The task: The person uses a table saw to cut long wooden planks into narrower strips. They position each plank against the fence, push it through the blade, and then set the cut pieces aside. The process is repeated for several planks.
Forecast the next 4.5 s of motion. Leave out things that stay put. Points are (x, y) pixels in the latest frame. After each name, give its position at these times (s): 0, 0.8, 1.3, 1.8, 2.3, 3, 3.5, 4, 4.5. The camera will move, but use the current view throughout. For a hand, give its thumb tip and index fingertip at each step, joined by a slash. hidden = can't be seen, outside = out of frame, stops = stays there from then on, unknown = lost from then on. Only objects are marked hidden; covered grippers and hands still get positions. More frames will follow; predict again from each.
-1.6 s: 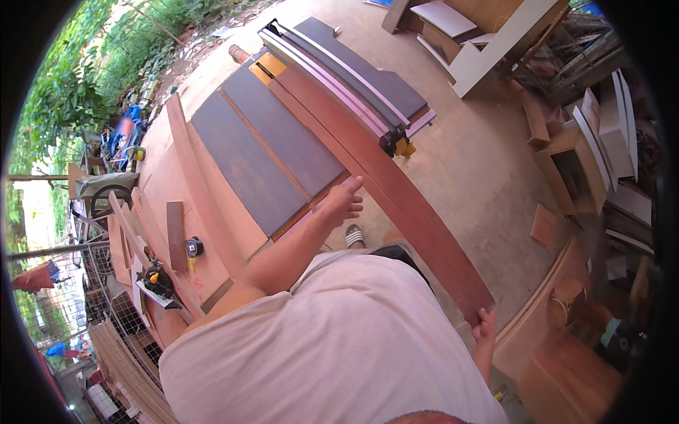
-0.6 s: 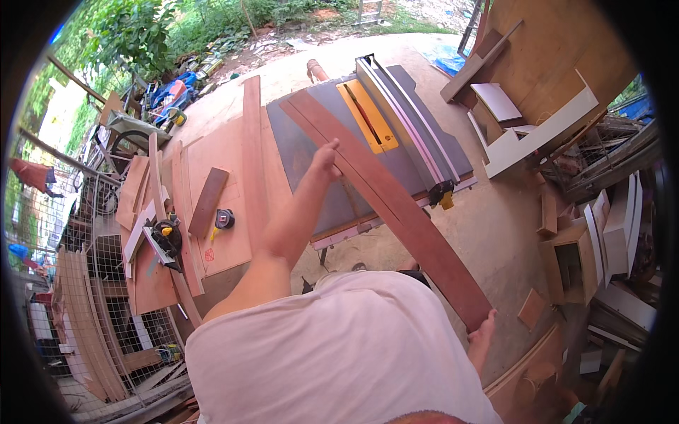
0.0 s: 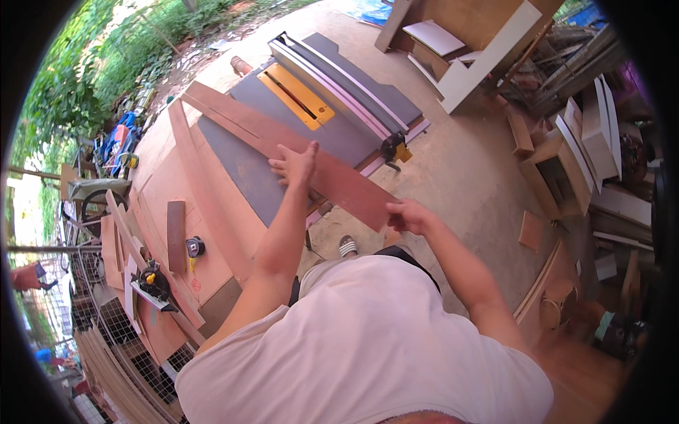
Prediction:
wide reddish-brown plank with a lengthwise saw cut: (284, 145) (254, 149) (255, 145) (255, 146) (256, 146) (255, 147) (254, 147) (259, 148) (265, 157)
left hand: (316, 146)/(276, 148) (287, 167)/(256, 168) (292, 169)/(259, 168) (293, 167)/(261, 167) (295, 163)/(261, 164) unknown
right hand: (388, 206)/(386, 211) (390, 175)/(401, 165) (393, 178)/(395, 178) (398, 176)/(398, 174) (397, 171)/(401, 171) (398, 173)/(400, 172) (396, 173)/(400, 172) (434, 156)/(436, 159) (398, 132)/(398, 132)

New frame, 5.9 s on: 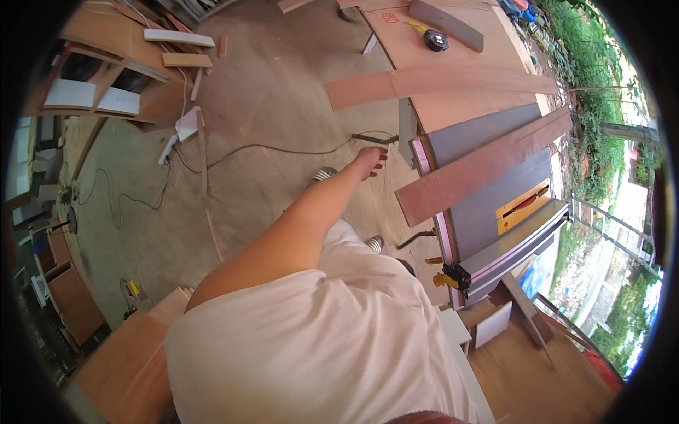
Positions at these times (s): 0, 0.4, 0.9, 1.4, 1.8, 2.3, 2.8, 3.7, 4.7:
wide reddish-brown plank with a lengthwise saw cut: (490, 161) (490, 161) (494, 160) (494, 161) (494, 163) (493, 160) (500, 155) (442, 215) (396, 268)
left hand: (385, 153)/(387, 155) (412, 151)/(412, 155) (422, 156)/(429, 164) (424, 160)/(431, 166) (423, 170)/(428, 174) (427, 175)/(432, 175) (432, 179)/(434, 176) (410, 224)/(405, 224) (398, 251)/(413, 241)
right hand: (408, 300)/(405, 304) (420, 261)/(413, 258) (429, 236)/(416, 235) (428, 241)/(415, 238) (425, 241)/(413, 238) (426, 241)/(416, 238) (418, 240)/(402, 234) (312, 305)/(316, 300) (242, 321)/(246, 321)

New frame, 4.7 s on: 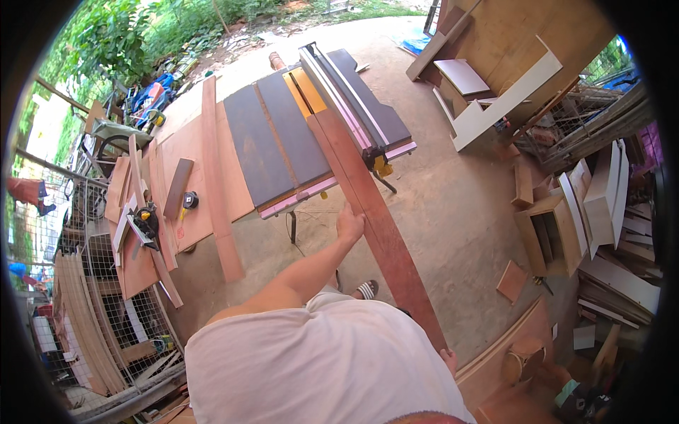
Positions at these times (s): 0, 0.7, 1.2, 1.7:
wide reddish-brown plank with a lengthwise saw cut: (373, 217) (364, 202) (349, 172) (350, 171)
left hand: (362, 215)/(352, 202) (346, 191)/(341, 185) (326, 157)/(326, 153) (337, 173)/(332, 173)
right hand: (441, 351)/(443, 347) (438, 339)/(437, 338) (427, 310)/(426, 310) (421, 300)/(421, 300)

